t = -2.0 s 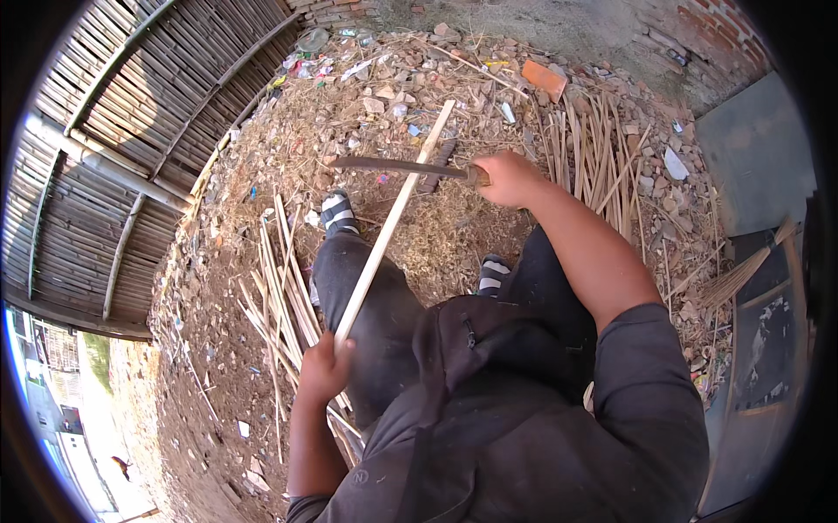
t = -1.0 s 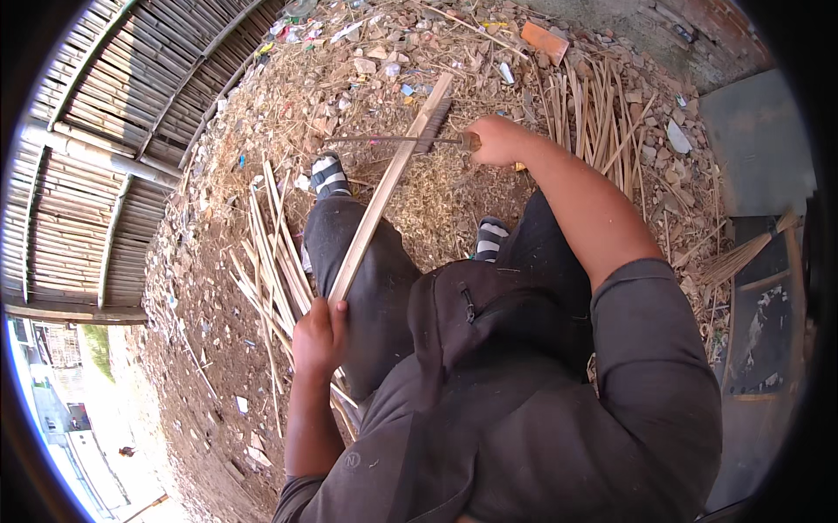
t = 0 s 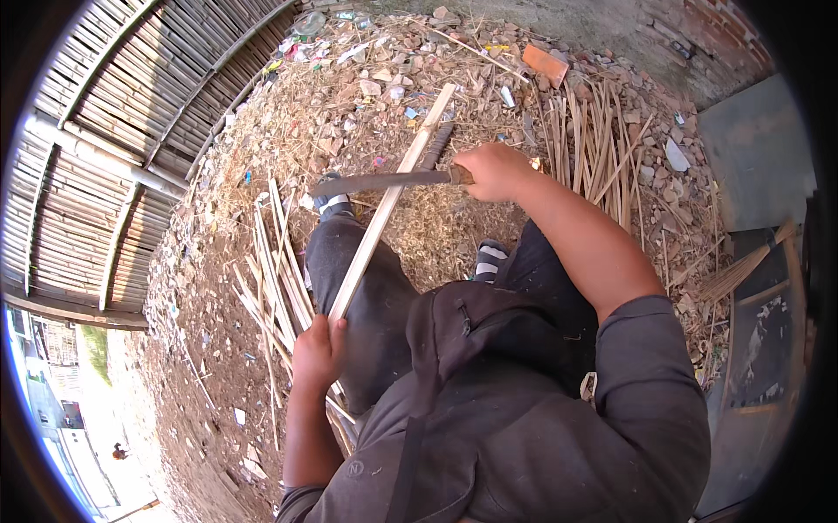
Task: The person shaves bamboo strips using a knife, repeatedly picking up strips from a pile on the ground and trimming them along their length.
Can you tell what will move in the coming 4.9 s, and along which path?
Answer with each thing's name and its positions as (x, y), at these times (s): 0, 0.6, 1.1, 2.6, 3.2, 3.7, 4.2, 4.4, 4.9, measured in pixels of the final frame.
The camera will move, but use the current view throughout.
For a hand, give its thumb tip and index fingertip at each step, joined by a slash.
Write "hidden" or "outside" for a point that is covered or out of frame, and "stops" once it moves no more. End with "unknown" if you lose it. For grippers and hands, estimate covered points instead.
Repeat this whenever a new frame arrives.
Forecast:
long knife with wooden handle: (395, 180) (428, 129) (429, 138) (404, 232) (410, 152) (401, 185) (389, 233) (413, 156) (397, 172)
wide pale bamboo strip: (388, 204) (397, 206) (404, 213) (387, 231) (387, 226) (389, 228) (390, 225) (385, 228) (381, 230)
left hand: (342, 322)/(328, 335) (345, 317)/(330, 329) (348, 318)/(329, 327) (338, 349)/(319, 359) (338, 342)/(320, 353) (341, 348)/(323, 357) (342, 347)/(323, 356) (339, 346)/(320, 355) (341, 345)/(324, 349)
right hand: (474, 182)/(468, 170) (494, 163)/(493, 156) (494, 170)/(492, 161) (476, 188)/(472, 176) (477, 178)/(470, 168) (476, 176)/(474, 166) (464, 199)/(458, 189) (485, 168)/(483, 157) (478, 173)/(475, 162)

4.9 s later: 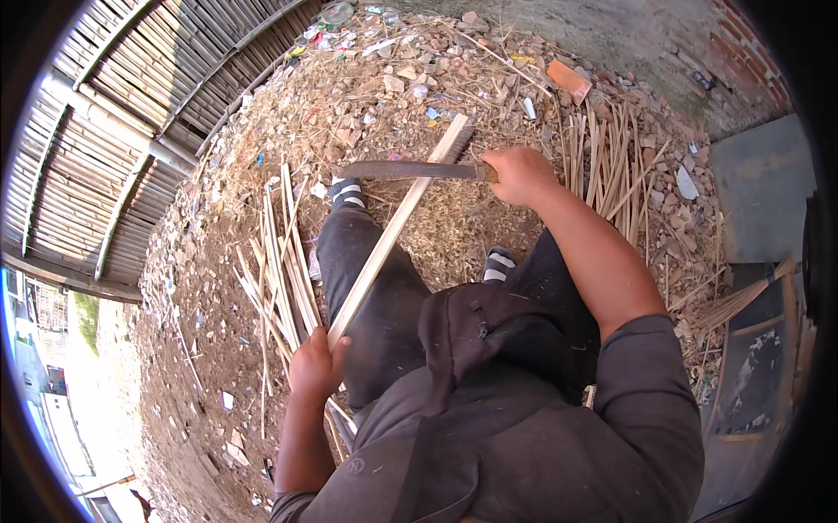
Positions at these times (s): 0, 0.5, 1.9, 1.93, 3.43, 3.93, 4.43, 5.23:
long knife with wooden handle: (416, 170) (420, 154) (428, 154) (426, 154) (424, 151) (409, 183) (412, 196) (413, 183)
right hand: (496, 179)/(494, 168) (495, 175)/(494, 165) (501, 176)/(499, 164) (502, 176)/(499, 165) (494, 178)/(494, 169) (495, 195)/(488, 183) stops

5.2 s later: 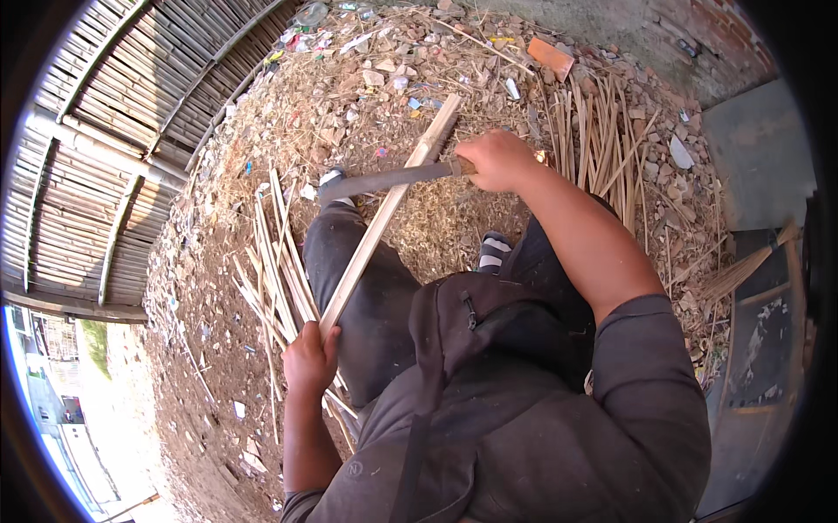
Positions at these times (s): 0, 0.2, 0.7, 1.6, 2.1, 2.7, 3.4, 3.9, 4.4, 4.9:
long knife with wooden handle: (395, 178) (389, 211) (384, 174) (409, 171) (409, 136) (389, 200) (408, 155) (384, 191) (389, 166) (396, 151)
wide pale bamboo strip: (386, 211) (388, 209) (382, 217) (387, 226) (381, 225) (390, 232) (389, 232) (386, 223) stops
left hand: (336, 329)/(317, 341) (337, 331)/(318, 343) (334, 336)/(323, 342) (336, 341)/(327, 352) (333, 339)/(325, 354) (334, 339)/(324, 353) (331, 337)/(322, 351) (334, 339)/(325, 353) (335, 335)/(330, 352) (335, 330)/(338, 354)
right hand: (476, 174)/(471, 165) (465, 180)/(461, 169) (469, 166)/(462, 150) (471, 175)/(464, 164) (472, 168)/(470, 156) (470, 182)/(463, 169) (478, 180)/(477, 169) (471, 190)/(467, 180) (464, 186)/(461, 178) (469, 179)/(464, 171)

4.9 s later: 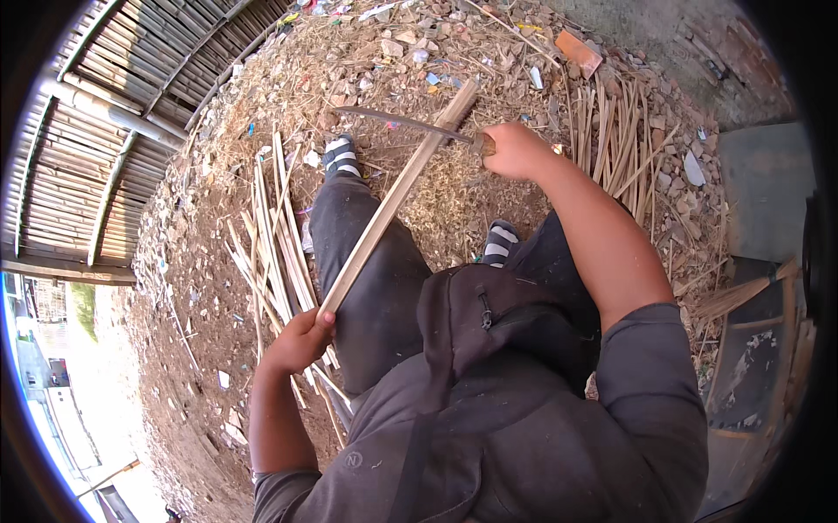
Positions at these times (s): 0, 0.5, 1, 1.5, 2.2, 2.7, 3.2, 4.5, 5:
long knife with wooden handle: (414, 123) (389, 165) (391, 173) (394, 145) (406, 142) (436, 104) (424, 107) (387, 168) (385, 198)
right hand: (489, 163)/(484, 153) (479, 172)/(474, 159) (479, 165)/(473, 151) (486, 156)/(483, 141) (491, 176)/(487, 164) (500, 158)/(499, 150) (497, 157)/(490, 144) (476, 173)/(471, 159) (476, 171)/(467, 157)

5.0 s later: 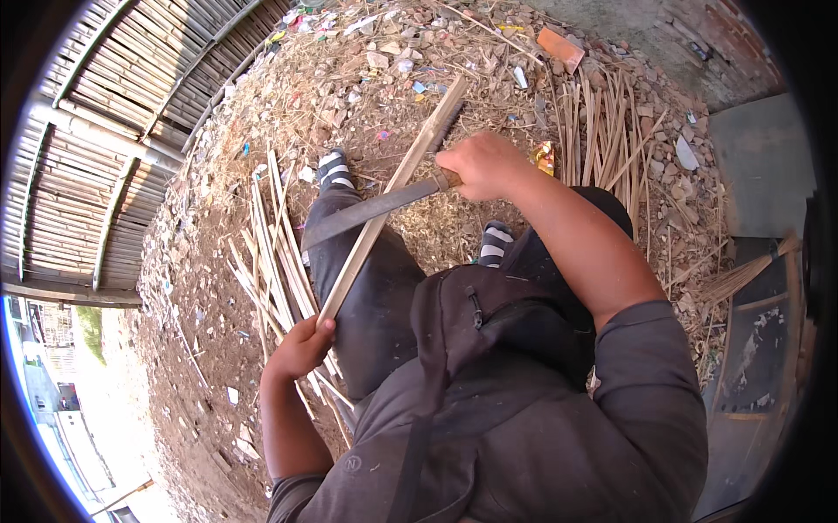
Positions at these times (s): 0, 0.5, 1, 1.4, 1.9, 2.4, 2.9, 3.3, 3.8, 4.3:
long knife with wooden handle: (380, 205) (389, 171) (481, 48) (444, 65) (637, 143) (616, 272) (587, 234) (586, 221) (613, 221) (634, 213)
wide pale bamboo strip: (388, 199) (381, 199) (260, 240) (295, 284) hidden hidden hidden hidden hidden hidden
left hand: (333, 317)/(334, 338) (332, 319)/(334, 339) (260, 340)/(242, 336) (311, 351)/(309, 353) (345, 388)/(348, 394) (316, 362)/(319, 366) (327, 378)/(321, 371) (332, 395)/(328, 389) (339, 375)/(337, 373) (322, 382)/(324, 384)
right hand: (467, 174)/(457, 161) (471, 162)/(466, 152) (501, 119)/(506, 117) (487, 126)/(490, 117) (617, 187)/(625, 183) (599, 297)/(610, 293) (575, 253)/(580, 252) (575, 241)/(579, 241) (601, 246)/(603, 242) (616, 233)/(622, 236)

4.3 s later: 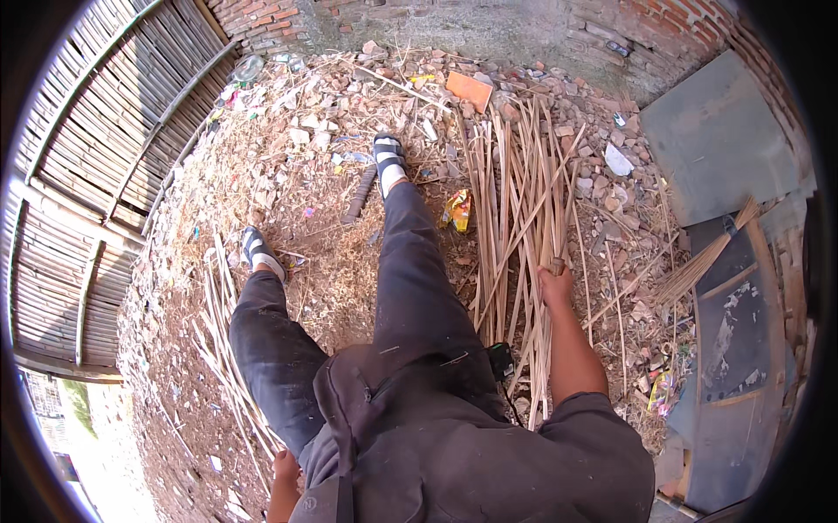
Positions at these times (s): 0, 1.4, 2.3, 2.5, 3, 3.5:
long knife with wooden handle: (555, 241) (352, 63) (244, 269) (246, 288) (255, 288) (264, 247)
narrow tan bamboo strip: hidden (254, 319) (249, 271) (250, 276) (262, 291) (269, 291)
left hand: (287, 447)/(290, 449) (234, 358)/(223, 350) (240, 372)/(243, 383) stops
right hand: (539, 266)/(547, 267) (391, 179)/(397, 172) (302, 261)/(303, 243) (306, 276)/(308, 256) (315, 281)/(314, 266) (319, 263)/(318, 252)

